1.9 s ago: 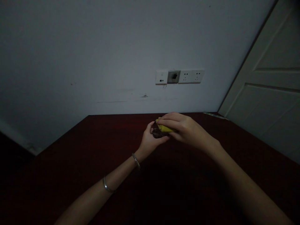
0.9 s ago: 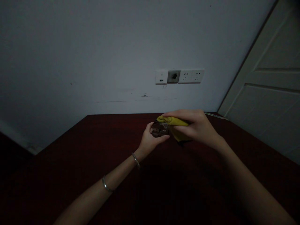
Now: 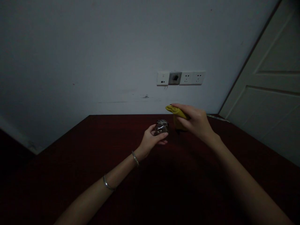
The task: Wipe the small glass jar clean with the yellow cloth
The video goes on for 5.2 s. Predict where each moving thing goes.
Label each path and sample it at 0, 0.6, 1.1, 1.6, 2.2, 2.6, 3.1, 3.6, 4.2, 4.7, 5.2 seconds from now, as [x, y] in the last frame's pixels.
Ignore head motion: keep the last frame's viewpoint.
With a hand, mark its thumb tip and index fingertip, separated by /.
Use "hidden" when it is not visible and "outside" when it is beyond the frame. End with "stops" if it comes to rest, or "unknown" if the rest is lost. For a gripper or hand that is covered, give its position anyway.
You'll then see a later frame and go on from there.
yellow cloth: [177, 116] [169, 121] [167, 122] [170, 120] [172, 123] [169, 120] [169, 127] [173, 123] [173, 124] [170, 128] [167, 124]
left hand: [168, 134]/[162, 126] [166, 129]/[162, 124] [165, 127]/[164, 129] [169, 137]/[161, 120] [169, 139]/[160, 121] [170, 141]/[159, 121] [167, 136]/[156, 121] [168, 141]/[156, 120] [166, 141]/[154, 120] [166, 141]/[155, 121] [169, 143]/[157, 122]
right hand: [177, 116]/[170, 106] [166, 138]/[160, 110] [160, 138]/[162, 107] [162, 130]/[166, 107] [166, 124]/[162, 109] [167, 123]/[160, 116] [169, 130]/[159, 122] [173, 123]/[162, 115] [172, 124]/[161, 117] [171, 130]/[158, 125] [170, 126]/[157, 120]

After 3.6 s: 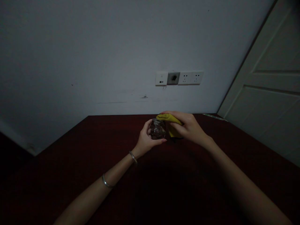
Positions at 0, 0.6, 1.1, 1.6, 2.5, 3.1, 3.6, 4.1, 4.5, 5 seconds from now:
yellow cloth: [171, 122] [171, 124] [169, 128] [165, 124] [166, 126] [170, 122] [170, 126] [171, 123] [174, 127] [166, 132]
right hand: [171, 123]/[161, 115] [170, 124]/[159, 117] [169, 130]/[157, 125] [168, 126]/[156, 120] [169, 128]/[156, 123] [170, 123]/[160, 116] [170, 128]/[158, 122] [172, 124]/[161, 116] [174, 127]/[161, 121] [169, 133]/[156, 129]

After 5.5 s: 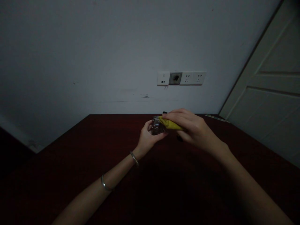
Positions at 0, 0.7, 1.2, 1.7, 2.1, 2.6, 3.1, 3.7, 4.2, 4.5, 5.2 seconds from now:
small glass jar: [158, 126] [157, 126] [158, 125] [159, 128] [158, 125] [158, 126] [160, 130] [160, 128] [161, 128] [160, 125] [164, 124]
yellow cloth: [172, 125] [173, 127] [169, 137] [172, 127] [174, 135] [177, 130] [175, 125] [181, 127] [173, 122] [169, 122] [174, 120]
left hand: [167, 133]/[157, 121] [167, 135]/[157, 122] [168, 137]/[159, 122] [168, 136]/[158, 123] [167, 136]/[157, 123] [167, 135]/[158, 123] [170, 138]/[160, 125] [168, 136]/[159, 124] [169, 136]/[162, 125] [169, 132]/[162, 123] [170, 142]/[161, 119]
right hand: [174, 127]/[161, 119] [174, 128]/[160, 122] [171, 137]/[156, 135] [171, 129]/[161, 121] [169, 135]/[160, 131] [172, 131]/[164, 126] [173, 128]/[162, 121] [176, 124]/[167, 117] [169, 133]/[163, 113] [163, 142]/[161, 112] [164, 135]/[166, 111]

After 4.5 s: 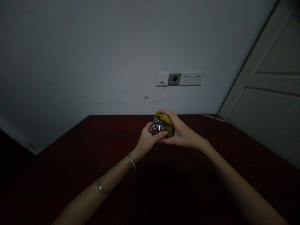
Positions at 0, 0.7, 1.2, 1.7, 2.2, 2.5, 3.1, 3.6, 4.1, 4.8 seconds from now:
small glass jar: [158, 126] [163, 124] [161, 126] [157, 125] [152, 122] [157, 125] [155, 125] [159, 132] [157, 128] [157, 133]
yellow cloth: [167, 122] [172, 120] [171, 124] [173, 123] [170, 128] [176, 121] [179, 129] [166, 127] [169, 134] [164, 130]
left hand: [167, 132]/[161, 123] [168, 142]/[160, 119] [168, 141]/[160, 120] [165, 136]/[156, 120] [161, 131]/[153, 119] [165, 134]/[156, 121] [163, 135]/[154, 121] [169, 141]/[158, 123] stops
right hand: [161, 142]/[159, 112] [162, 135]/[164, 112] [161, 136]/[162, 113] [166, 123]/[167, 108] [165, 132]/[160, 122] [170, 120]/[169, 106] [170, 125]/[166, 119] [167, 130]/[156, 124] [166, 136]/[156, 134] [166, 130]/[155, 125]

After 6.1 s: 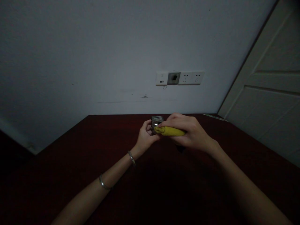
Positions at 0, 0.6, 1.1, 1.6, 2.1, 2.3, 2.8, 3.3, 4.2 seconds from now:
small glass jar: [157, 123] [156, 126] [157, 126] [156, 125] [156, 128] [160, 130] [157, 124] stops
yellow cloth: [171, 131] [171, 126] [174, 125] [168, 130] [168, 127] [170, 124] [170, 132] [176, 124] [178, 119]
right hand: [165, 135]/[158, 128] [167, 127]/[159, 119] [168, 126]/[161, 119] [165, 132]/[157, 126] [167, 128]/[158, 123] [169, 126]/[159, 120] [166, 134]/[158, 128] [171, 125]/[163, 118] [175, 119]/[169, 109]

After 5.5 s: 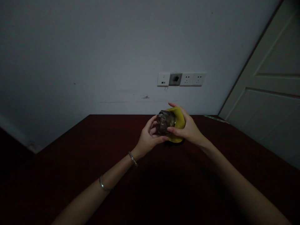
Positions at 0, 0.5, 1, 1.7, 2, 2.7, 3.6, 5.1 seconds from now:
small glass jar: [165, 122] [162, 125] [160, 126] [159, 127] [156, 127] [158, 133] [155, 125] [155, 126]
yellow cloth: [177, 124] [174, 127] [174, 127] [174, 125] [176, 129] [165, 127] [175, 130] [173, 137]
left hand: [168, 139]/[159, 117] [169, 139]/[157, 115] [168, 138]/[156, 117] [168, 138]/[155, 117] [164, 136]/[152, 117] [168, 143]/[157, 119] [162, 135]/[151, 117] [161, 137]/[150, 120]
right hand: [167, 130]/[169, 105] [165, 132]/[163, 109] [172, 123]/[167, 107] [174, 124]/[165, 119] [170, 128]/[164, 124] [171, 130]/[156, 124] [174, 128]/[162, 122] [169, 134]/[159, 131]

